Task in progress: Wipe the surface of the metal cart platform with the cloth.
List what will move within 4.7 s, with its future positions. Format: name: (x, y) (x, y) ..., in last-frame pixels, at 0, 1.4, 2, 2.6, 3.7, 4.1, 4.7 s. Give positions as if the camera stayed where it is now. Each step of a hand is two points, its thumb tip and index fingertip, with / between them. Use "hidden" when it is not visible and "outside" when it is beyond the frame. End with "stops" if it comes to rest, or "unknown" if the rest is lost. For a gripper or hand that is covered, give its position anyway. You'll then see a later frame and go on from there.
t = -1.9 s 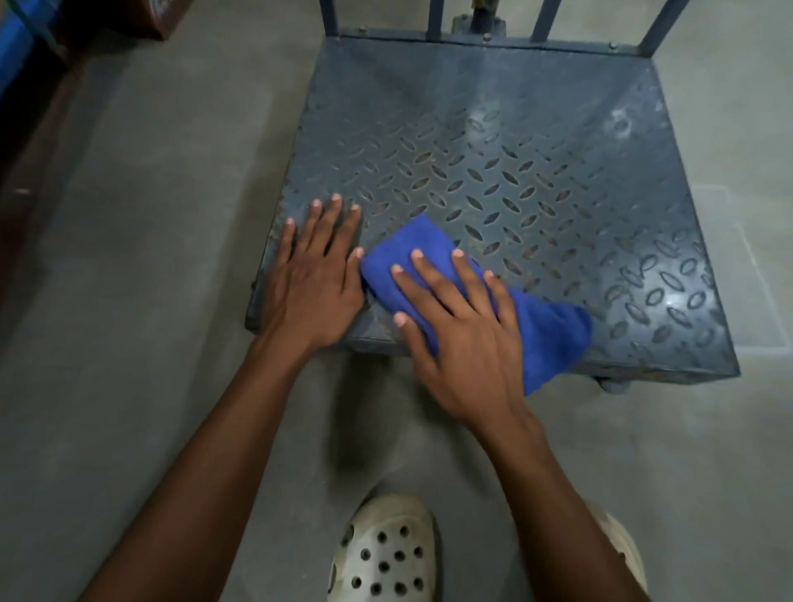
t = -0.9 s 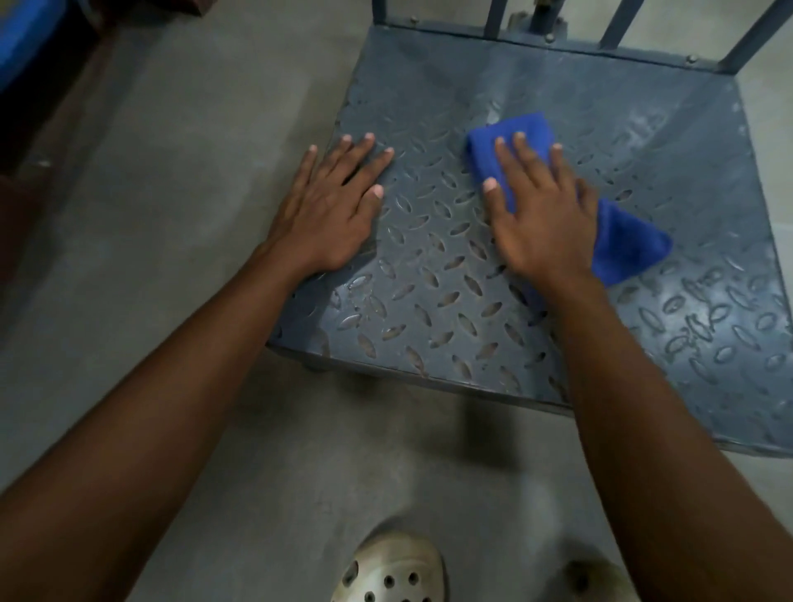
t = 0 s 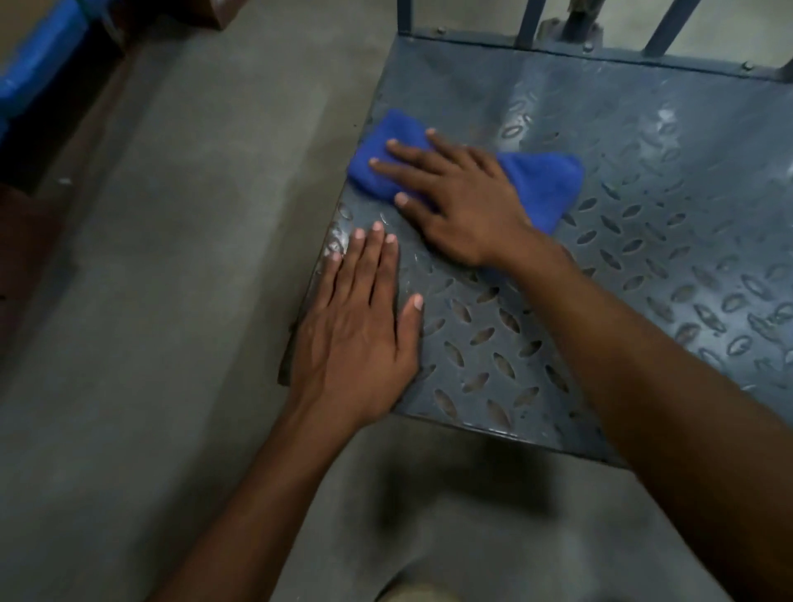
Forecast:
blue cloth: (465, 182) (515, 204) (419, 199) (516, 279) (499, 247) (455, 232) (455, 229)
left hand: (415, 288)/(386, 228) (329, 244)/(314, 199) (330, 246)/(313, 201) (343, 256)/(336, 203) (350, 309)/(368, 253) (351, 334)/(353, 273) (324, 383)/(307, 327)
right hand: (399, 190)/(377, 151) (464, 171)/(475, 136) (363, 214)/(350, 166) (461, 260)/(483, 206) (426, 254)/(432, 191) (386, 232)/(391, 175) (380, 223)/(382, 170)

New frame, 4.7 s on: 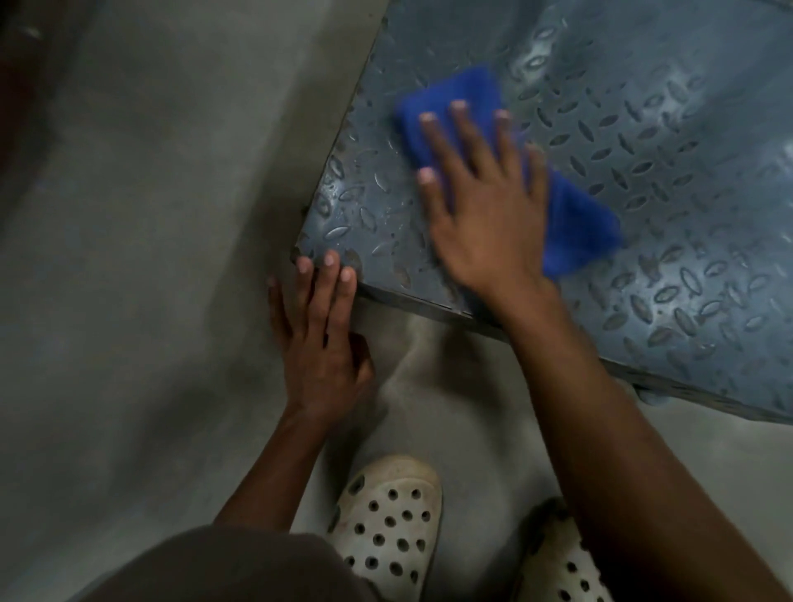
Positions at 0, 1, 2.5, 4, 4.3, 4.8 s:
blue cloth: (502, 180) (487, 240) (540, 219) (381, 189) (414, 161) (391, 154)
left hand: (342, 322)/(337, 262) (378, 340)/(380, 278) (348, 182)/(350, 160) (292, 287)/(286, 234) (333, 272)/(318, 220) (326, 225)/(306, 188)
right hand: (426, 162)/(434, 104) (430, 253)/(410, 206) (488, 191)/(484, 153) (313, 215)/(286, 185) (345, 168)/(325, 143) (325, 163)/(300, 137)

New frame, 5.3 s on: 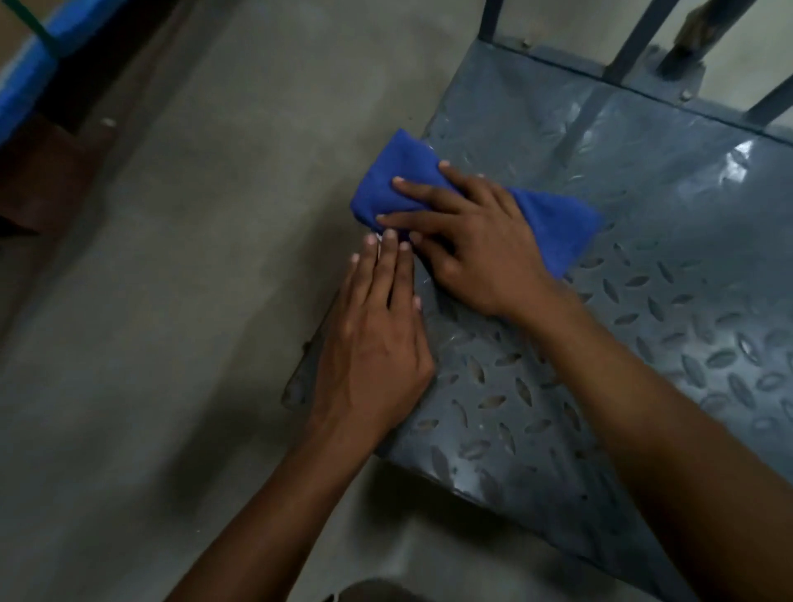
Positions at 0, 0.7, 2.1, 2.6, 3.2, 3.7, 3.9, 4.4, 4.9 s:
blue cloth: (473, 211) (512, 161) (548, 12) (627, 48) (724, 105) outside outside outside outside
left hand: (409, 294)/(394, 239) (470, 292)/(449, 222) (490, 39)/(472, 2) (552, 56)/(532, 23) (653, 104)/(641, 64) (784, 193)/outside outside outside outside
right hand: (413, 234)/(383, 211) (452, 151)/(431, 134) (524, 16)/outside (609, 41)/(613, 16) (718, 100)/(732, 71) outside outside outside outside

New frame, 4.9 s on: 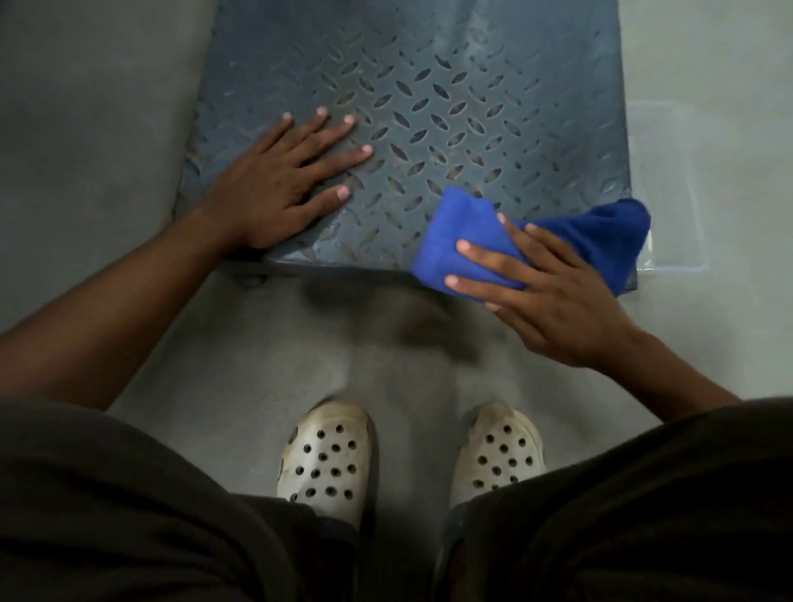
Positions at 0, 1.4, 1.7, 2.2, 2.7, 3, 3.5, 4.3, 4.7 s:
blue cloth: (527, 251) (308, 376) (365, 314) (209, 411) (368, 370) (376, 340) (436, 263) (452, 226) (315, 238)
left hand: (347, 183)/(370, 134) (169, 404)/(144, 353) (137, 433)/(93, 384) (115, 425)/(74, 372) (218, 378)/(188, 330) (256, 353)/(226, 302) (278, 328)/(240, 278) (307, 300)/(266, 251) (275, 298)/(240, 266)
right hand: (491, 292)/(456, 256) (243, 396)/(234, 329) (327, 286)/(323, 256) (139, 413)/(174, 346) (318, 339)/(318, 297) (354, 291)/(344, 245) (403, 231)/(394, 192) (407, 189)/(406, 158) (259, 249)/(243, 215)

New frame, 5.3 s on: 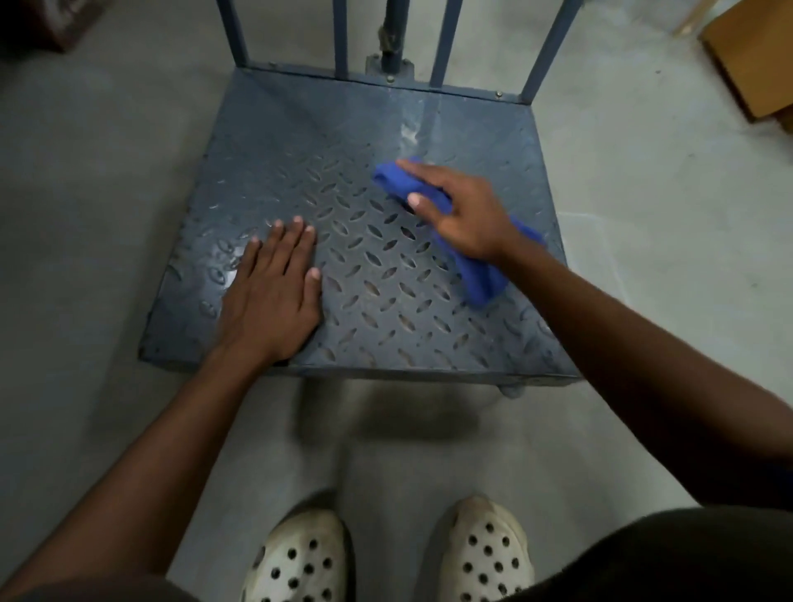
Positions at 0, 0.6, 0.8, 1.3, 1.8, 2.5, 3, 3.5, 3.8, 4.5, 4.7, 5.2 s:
blue cloth: (458, 230) (385, 267) (343, 278) (405, 132) (363, 172) (284, 168) (219, 221) (337, 110) (285, 131) (186, 133) (297, 180) (305, 156)
left hand: (313, 266)/(305, 224) (294, 201)/(294, 165) (293, 209)/(287, 157) (238, 218)/(192, 158) (226, 246)/(194, 182) (110, 204)/(104, 155) (147, 177)/(127, 125) (142, 261)/(126, 197) (151, 369)/(147, 284) (127, 394)/(120, 305) (116, 360)/(108, 275) (154, 307)/(139, 246)
right hand: (406, 199)/(398, 160) (358, 291)/(328, 252) (347, 284)/(297, 259) (345, 113)/(355, 77) (301, 189)/(286, 138) (243, 176)/(216, 140) (204, 228)/(169, 206) (264, 81)/(281, 51) (186, 121)/(200, 73) (86, 88)/(110, 51) (210, 140)/(248, 101) (249, 120)/(270, 92)

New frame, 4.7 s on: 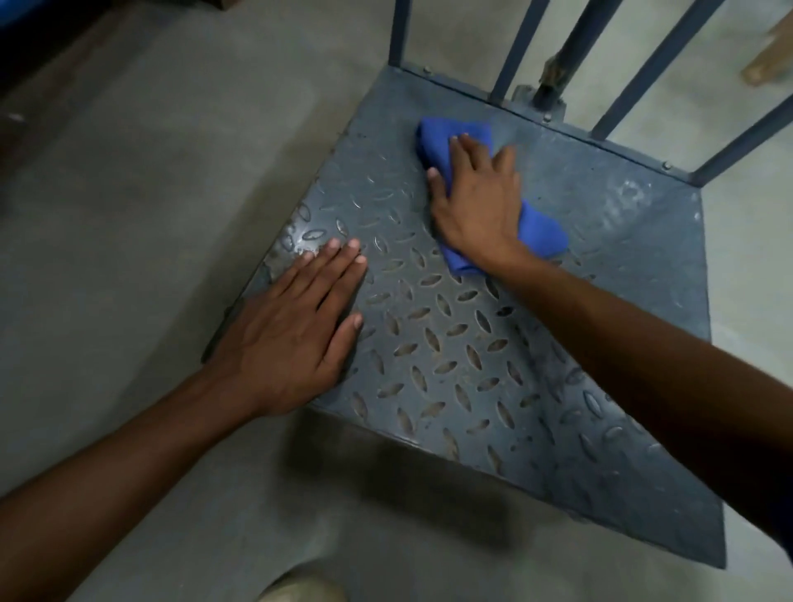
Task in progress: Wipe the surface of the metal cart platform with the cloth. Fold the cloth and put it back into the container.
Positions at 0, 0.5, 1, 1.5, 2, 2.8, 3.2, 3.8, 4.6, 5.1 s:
blue cloth: (483, 201) (478, 185) (434, 188) (504, 212) (462, 199) (338, 408) (398, 315) (384, 317) (389, 293) (400, 306)
left hand: (356, 310)/(355, 251) (365, 283)/(358, 237) (368, 291)/(364, 251) (356, 249)/(367, 215) (311, 194)/(322, 165) (306, 218)/(315, 190) (276, 228)/(265, 208) (324, 284)/(298, 284) (348, 311)/(351, 253) (345, 279)/(318, 240)
right hand: (432, 165)/(458, 139) (444, 154)/(460, 134) (393, 172)/(390, 138) (455, 207)/(447, 165) (399, 199)/(392, 151) (317, 422)/(268, 438) (375, 309)/(366, 235) (397, 303)/(393, 264) (412, 327)/(414, 248) (424, 316)/(407, 266)

